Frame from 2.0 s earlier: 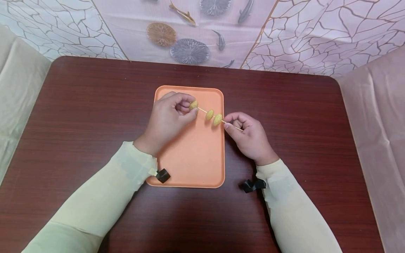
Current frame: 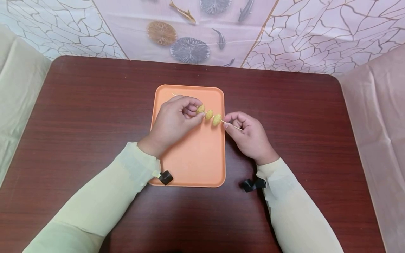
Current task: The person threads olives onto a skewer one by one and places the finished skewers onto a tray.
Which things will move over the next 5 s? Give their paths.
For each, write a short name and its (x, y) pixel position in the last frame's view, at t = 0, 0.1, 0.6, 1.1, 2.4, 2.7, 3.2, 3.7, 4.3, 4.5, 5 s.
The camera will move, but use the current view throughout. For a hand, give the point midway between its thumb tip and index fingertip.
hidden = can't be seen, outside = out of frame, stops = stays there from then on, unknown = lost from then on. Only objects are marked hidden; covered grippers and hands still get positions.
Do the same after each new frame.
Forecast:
wooden skewer with olives: (209, 115) (209, 115) (213, 110) (215, 107) (216, 107) (215, 107) (215, 107) (213, 108) stops
yellow-green olive: (201, 110) (201, 110) (204, 105) (207, 103) (208, 102) (208, 102) (208, 102) (206, 104) (205, 104) stops
yellow-green olive: hidden hidden (195, 110) (195, 110) (183, 93) (180, 90) (173, 88) (171, 86) (171, 85) (172, 85) (175, 86)
left hand: (207, 112) (207, 111) (206, 109) (200, 110) (191, 95) (187, 90) (178, 88) (178, 86) (176, 85) (178, 85) (181, 87)
right hand: (227, 123) (227, 123) (230, 120) (233, 118) (233, 117) (234, 117) (234, 117) (233, 119) stops

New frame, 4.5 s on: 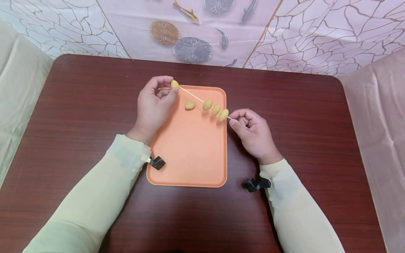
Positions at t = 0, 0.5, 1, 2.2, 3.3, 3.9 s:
yellow-green olive: (175, 84) (177, 85) (180, 87) (188, 94) (196, 100) (197, 102)
left hand: (180, 85) (183, 86) (186, 88) (194, 95) (201, 102) (202, 104)

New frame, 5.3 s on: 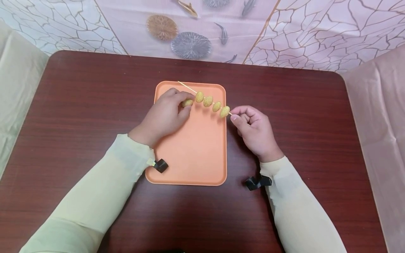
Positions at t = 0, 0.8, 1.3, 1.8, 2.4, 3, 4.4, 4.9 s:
yellow-green olive: (188, 103) (174, 82) (172, 80) (173, 80) (176, 83) (179, 87) (188, 94) (188, 94)
left hand: (196, 101) (180, 82) (176, 79) (178, 79) (181, 83) (184, 88) (193, 96) (193, 96)

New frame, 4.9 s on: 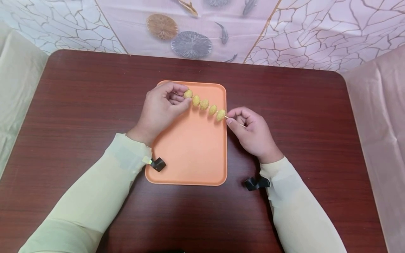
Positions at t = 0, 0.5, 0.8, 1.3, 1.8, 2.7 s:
wooden skewer with olives: (211, 108) (208, 111) (206, 121) (213, 117) (214, 120) (207, 124)
yellow-green olive: (204, 105) (201, 107) (202, 114) (209, 109) (211, 111) (205, 114)
yellow-green olive: (196, 100) (194, 101) (197, 107) (206, 102) (208, 104) (203, 106)
yellow-green olive: (188, 94) (188, 94) (194, 98) (203, 95) (206, 96) (202, 98)
right hand: (231, 119) (227, 127) (224, 139) (227, 136) (229, 139) (218, 141)

